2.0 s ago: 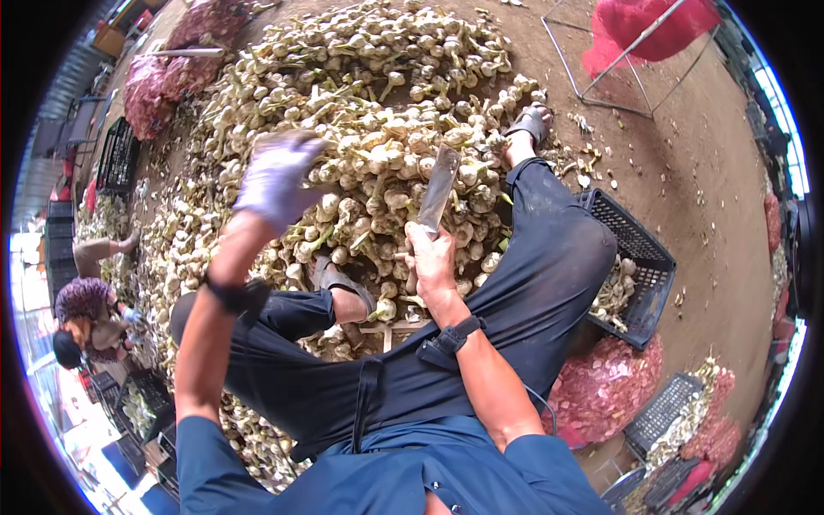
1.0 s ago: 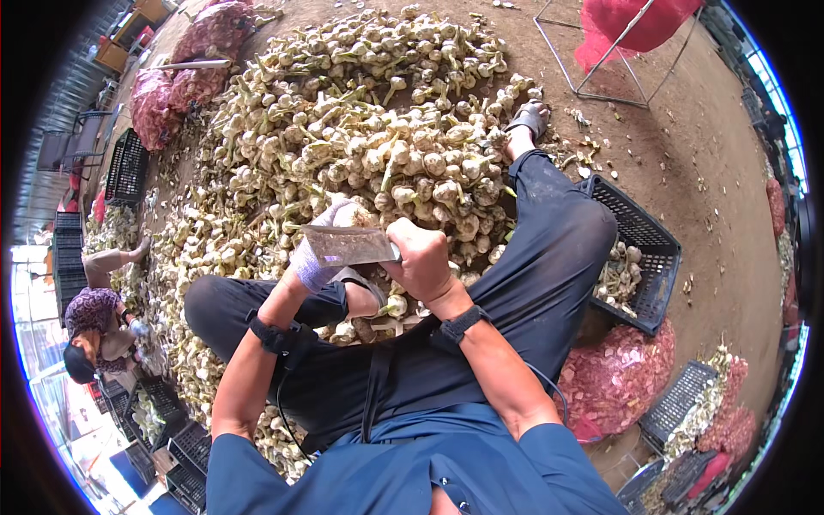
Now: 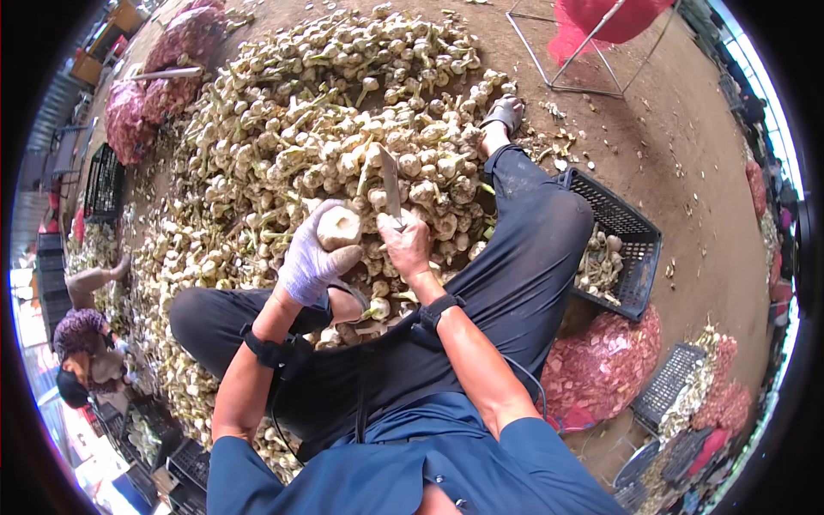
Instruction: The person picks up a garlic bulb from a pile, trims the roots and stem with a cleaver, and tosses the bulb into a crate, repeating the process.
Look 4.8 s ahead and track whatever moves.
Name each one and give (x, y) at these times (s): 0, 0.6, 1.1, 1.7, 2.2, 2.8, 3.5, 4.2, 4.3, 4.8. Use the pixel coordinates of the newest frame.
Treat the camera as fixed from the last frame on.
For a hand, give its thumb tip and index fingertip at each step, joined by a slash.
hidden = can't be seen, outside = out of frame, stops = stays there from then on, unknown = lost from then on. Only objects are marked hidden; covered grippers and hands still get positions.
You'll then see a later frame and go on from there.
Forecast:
steel cleaver: (390, 184) (369, 190) (344, 229) (396, 185) (406, 167) (381, 190) (443, 184) (339, 234) (333, 251) (337, 254)
garlic bulb: (339, 228) (324, 213) (337, 210) (336, 216) (339, 224) (184, 252) hidden hidden hidden hidden
garlic bulb: hidden hidden hidden hidden hidden hidden (352, 150) (335, 215) (339, 226) (346, 227)
left hand: (359, 248)/(350, 210) (351, 230)/(332, 193) (357, 234)/(336, 196) (362, 235)/(342, 193) (355, 230)/(352, 211) (178, 230)/(171, 227) (378, 170)/(368, 152) (343, 248)/(339, 220) (345, 256)/(335, 217) (354, 256)/(345, 219)
right hand: (383, 217)/(386, 224) (365, 225)/(373, 231) (362, 231)/(379, 228) (375, 219)/(372, 228) (381, 211)/(386, 220) (374, 226)/(376, 234) (414, 207)/(408, 218) (367, 240)/(380, 225) (364, 252)/(371, 236) (364, 243)/(376, 238)

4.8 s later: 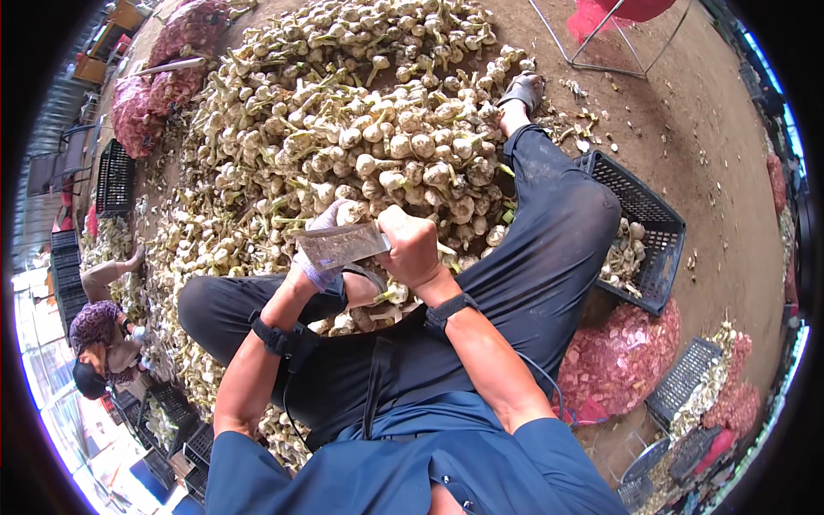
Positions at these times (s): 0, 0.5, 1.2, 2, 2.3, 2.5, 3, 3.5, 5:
steel cleaver: (342, 245) (399, 183) (421, 162) (382, 218) (370, 182) (357, 217) (383, 219) (417, 171) (332, 231)
garlic bulb: (353, 215) (343, 212) (338, 219) (321, 230) (286, 245) (308, 256) (296, 244) hidden hidden
left hand: (362, 246)/(351, 206) (364, 225)/(350, 190) (350, 220)/(344, 200) (331, 212)/(337, 208) (285, 217)/(301, 223) (322, 262)/(321, 231) (305, 220)/(309, 229) (201, 215)/(192, 196) (352, 244)/(329, 192)
right hand: (371, 233)/(383, 227) (380, 220)/(375, 228) (383, 213)/(386, 215) (383, 230)/(395, 231) (372, 218)/(379, 223) (360, 224)/(374, 226) (387, 231)/(395, 229) (398, 204)/(402, 215) (367, 233)/(378, 225)

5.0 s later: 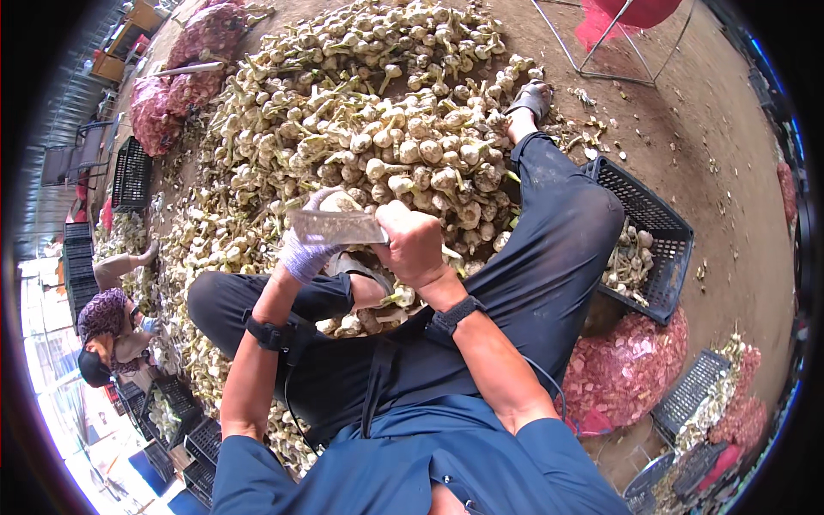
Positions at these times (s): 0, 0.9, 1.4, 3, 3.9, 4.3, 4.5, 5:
steel cleaver: (339, 228) (395, 187) (385, 189) (365, 152) (359, 150) (330, 229) (337, 227) (406, 170)
garlic bulb: (339, 206) (330, 204) (316, 201) hidden hidden hidden hidden hidden
garlic bulb: hidden hidden hidden hidden (312, 198) (331, 202) (334, 203) (323, 210)
left hand: (358, 242)/(338, 192) (349, 213)/(342, 184) (318, 201)/(315, 177) (144, 345)/(149, 322) (319, 219)/(316, 181) (351, 230)/(335, 192) (350, 228)/(333, 193) (346, 225)/(332, 189)
right hand: (372, 232)/(384, 224) (378, 222)/(376, 232) (368, 222)/(365, 236) (386, 170)/(395, 168) (340, 202)/(348, 209) (345, 229)/(362, 215) (348, 225)/(365, 210) (400, 195)/(408, 205)

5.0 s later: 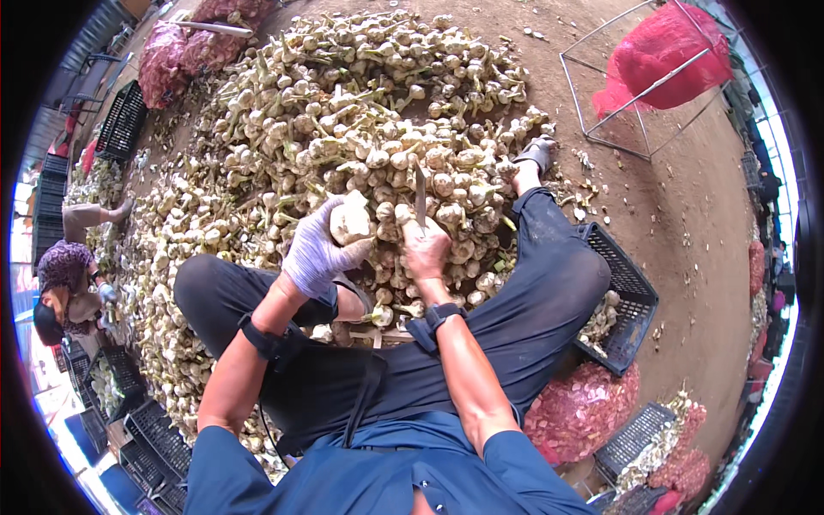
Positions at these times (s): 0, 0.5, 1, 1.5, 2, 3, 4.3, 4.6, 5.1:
steel cleaver: (421, 197) (435, 184) (392, 241) (381, 202) (362, 190) (330, 242) (398, 189) (412, 188) (408, 180)
garlic bulb: (350, 223) (345, 228) (338, 240) hidden hidden hidden hidden hidden hidden
garlic bulb: hidden hidden hidden hidden hidden (335, 212) (350, 223) (349, 220) (340, 224)
left hand: (375, 245)/(360, 202) (357, 236)/(360, 206) (349, 231)/(354, 225) (147, 222)/(175, 179) (333, 229)/(319, 188) (344, 246)/(341, 206) (378, 246)/(364, 205) (376, 246)/(358, 190) (359, 226)/(356, 211)
right hand: (410, 219)/(414, 230) (395, 218)/(395, 224) (387, 248)/(394, 251) (409, 217)/(405, 212) (370, 215)/(380, 200) (350, 243)/(366, 232) (374, 224)/(372, 232) (374, 220)/(370, 219) (380, 219)/(384, 221)

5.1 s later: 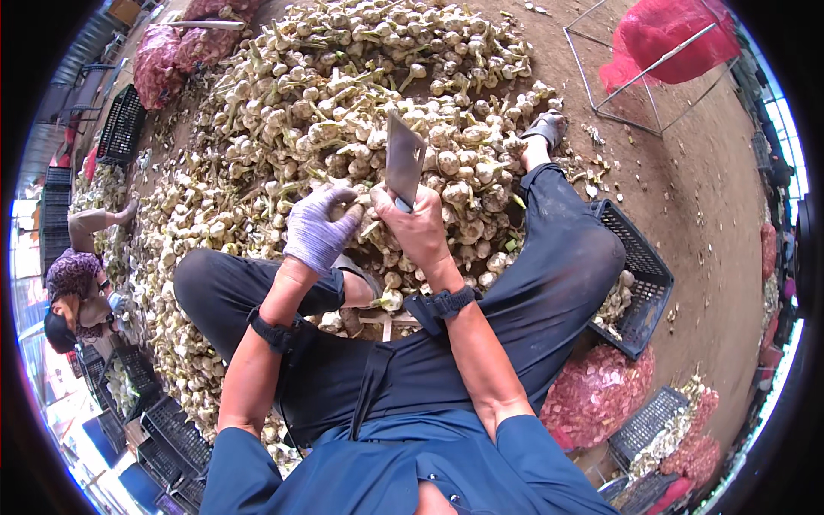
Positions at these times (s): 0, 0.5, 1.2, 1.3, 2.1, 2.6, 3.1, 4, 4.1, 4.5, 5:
steel cleaver: (403, 160) (403, 219) (384, 136) (382, 131) (329, 196) (348, 221) (410, 169) (397, 200) (378, 206) (438, 168) (456, 154)
garlic bulb: (336, 210) (327, 232) hidden hidden hidden hidden hidden hidden hidden hidden hidden
garlic bulb: hidden hidden hidden hidden (313, 182) (340, 197) (347, 194) (342, 212) (341, 212) (141, 215) hidden
left hand: (356, 211)/(352, 195) (348, 216)/(347, 209) (132, 233)/(153, 189) (143, 219)/(165, 182) (319, 215)/(321, 175) (363, 227)/(352, 191) (371, 212)/(360, 171) (357, 207)/(355, 194) (355, 210)/(354, 198) (117, 244)/(136, 197) (185, 196)/(207, 162)
right hand: (376, 202)/(381, 204) (399, 226)/(405, 229) (411, 146)/(416, 141) (405, 142)/(411, 140) (345, 208)/(363, 202) (368, 218)/(380, 209) (374, 206)/(372, 216) (386, 204)/(398, 208) (376, 215)/(390, 214) (435, 173)/(443, 183) (447, 166)/(461, 165)

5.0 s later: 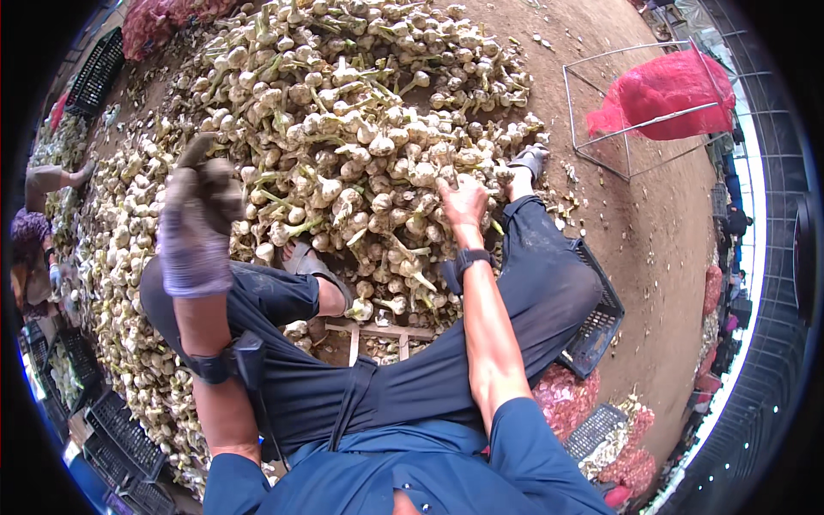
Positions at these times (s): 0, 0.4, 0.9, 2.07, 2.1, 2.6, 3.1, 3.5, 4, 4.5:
steel cleaver: (452, 174) (449, 168) (368, 247) (482, 182) (481, 184) (389, 233) (413, 150) (432, 137) (414, 217) (365, 235)
garlic bulb: hidden (380, 207) (380, 211) (357, 223) (353, 222) (351, 231) hidden hidden hidden hidden
garlic bulb: hidden hidden hidden hidden hidden hidden hidden (382, 171) (370, 201) (353, 201)
left hand: (181, 180)/(213, 139) (383, 239)/(370, 183) (385, 251)/(379, 193) (374, 227)/(376, 202) (375, 225)/(372, 204) (356, 212)/(359, 205) (97, 227)/(138, 154) (301, 203)/(290, 159) (376, 236)/(361, 169) (382, 248)/(362, 189)
right hand: (442, 184)/(454, 185) (398, 211)/(399, 230) (388, 248)/(409, 238) (422, 218)/(419, 226) (423, 220)/(420, 228) (384, 239)/(391, 245) (416, 176)/(428, 177) (390, 173)/(392, 169) (411, 237)/(424, 228) (388, 242)/(410, 240)

